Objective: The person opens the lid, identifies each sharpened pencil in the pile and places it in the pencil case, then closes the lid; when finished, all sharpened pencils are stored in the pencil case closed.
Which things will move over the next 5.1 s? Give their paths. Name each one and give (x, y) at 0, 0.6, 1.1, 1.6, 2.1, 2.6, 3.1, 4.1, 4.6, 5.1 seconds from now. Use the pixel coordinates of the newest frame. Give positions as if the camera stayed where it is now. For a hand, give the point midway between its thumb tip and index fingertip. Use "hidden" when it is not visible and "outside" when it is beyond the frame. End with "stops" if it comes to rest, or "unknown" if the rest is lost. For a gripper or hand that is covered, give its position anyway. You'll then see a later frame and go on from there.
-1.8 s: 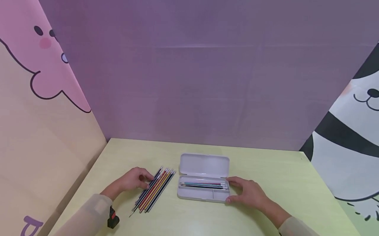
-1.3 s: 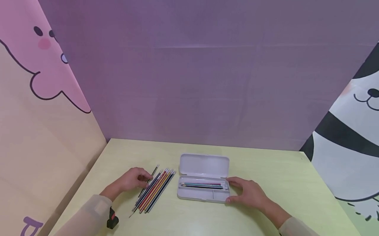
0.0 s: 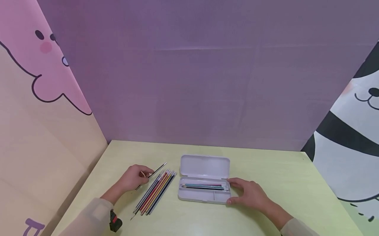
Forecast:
dark striped pencil: (152, 176) (191, 172) (206, 185) (206, 185) (206, 185) (204, 185) (204, 185) hidden hidden hidden
silver and blue pencil: (149, 190) (149, 190) (149, 190) (149, 190) (149, 190) (149, 190) (149, 190) (147, 190) (146, 187) (148, 181)
left hand: (160, 174) (195, 171) (209, 182) (210, 183) (208, 183) (197, 174) (163, 175) (159, 184) (159, 183) (156, 179)

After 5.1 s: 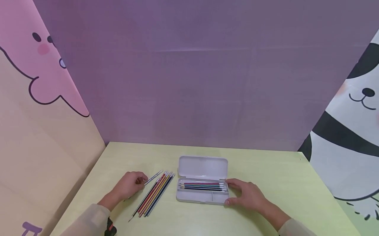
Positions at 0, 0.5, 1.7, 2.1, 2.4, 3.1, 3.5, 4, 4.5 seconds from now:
silver and blue pencil: (146, 183) (162, 169) (205, 188) (204, 187) (203, 187) (202, 187) (202, 187) hidden hidden
left hand: (155, 181) (167, 170) (209, 183) (209, 183) (208, 183) (202, 178) (176, 171) (160, 183) (162, 185)

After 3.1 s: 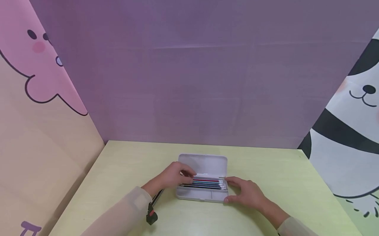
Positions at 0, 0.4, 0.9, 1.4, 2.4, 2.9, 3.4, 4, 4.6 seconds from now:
black pencil: (144, 197) (144, 197) (144, 197) (144, 196) (140, 192) (154, 176) (194, 177) (203, 187) (201, 187)
left hand: (201, 176) (175, 170) (159, 182) (161, 184) (158, 178) (173, 166) (209, 173) (215, 182) (207, 181)

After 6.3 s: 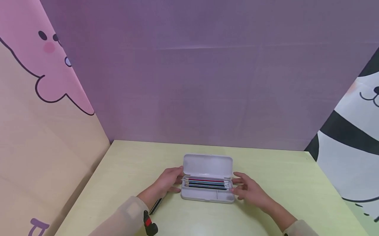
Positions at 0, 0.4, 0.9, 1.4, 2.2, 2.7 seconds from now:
lavender hinged pencil case: (208, 179) (207, 179) (208, 181) (208, 186) stops
left hand: (191, 169) (192, 168) (191, 163) (193, 170) (191, 182) (191, 183)
right hand: (237, 179) (239, 172) (241, 169) (240, 172) (238, 185) (238, 188)

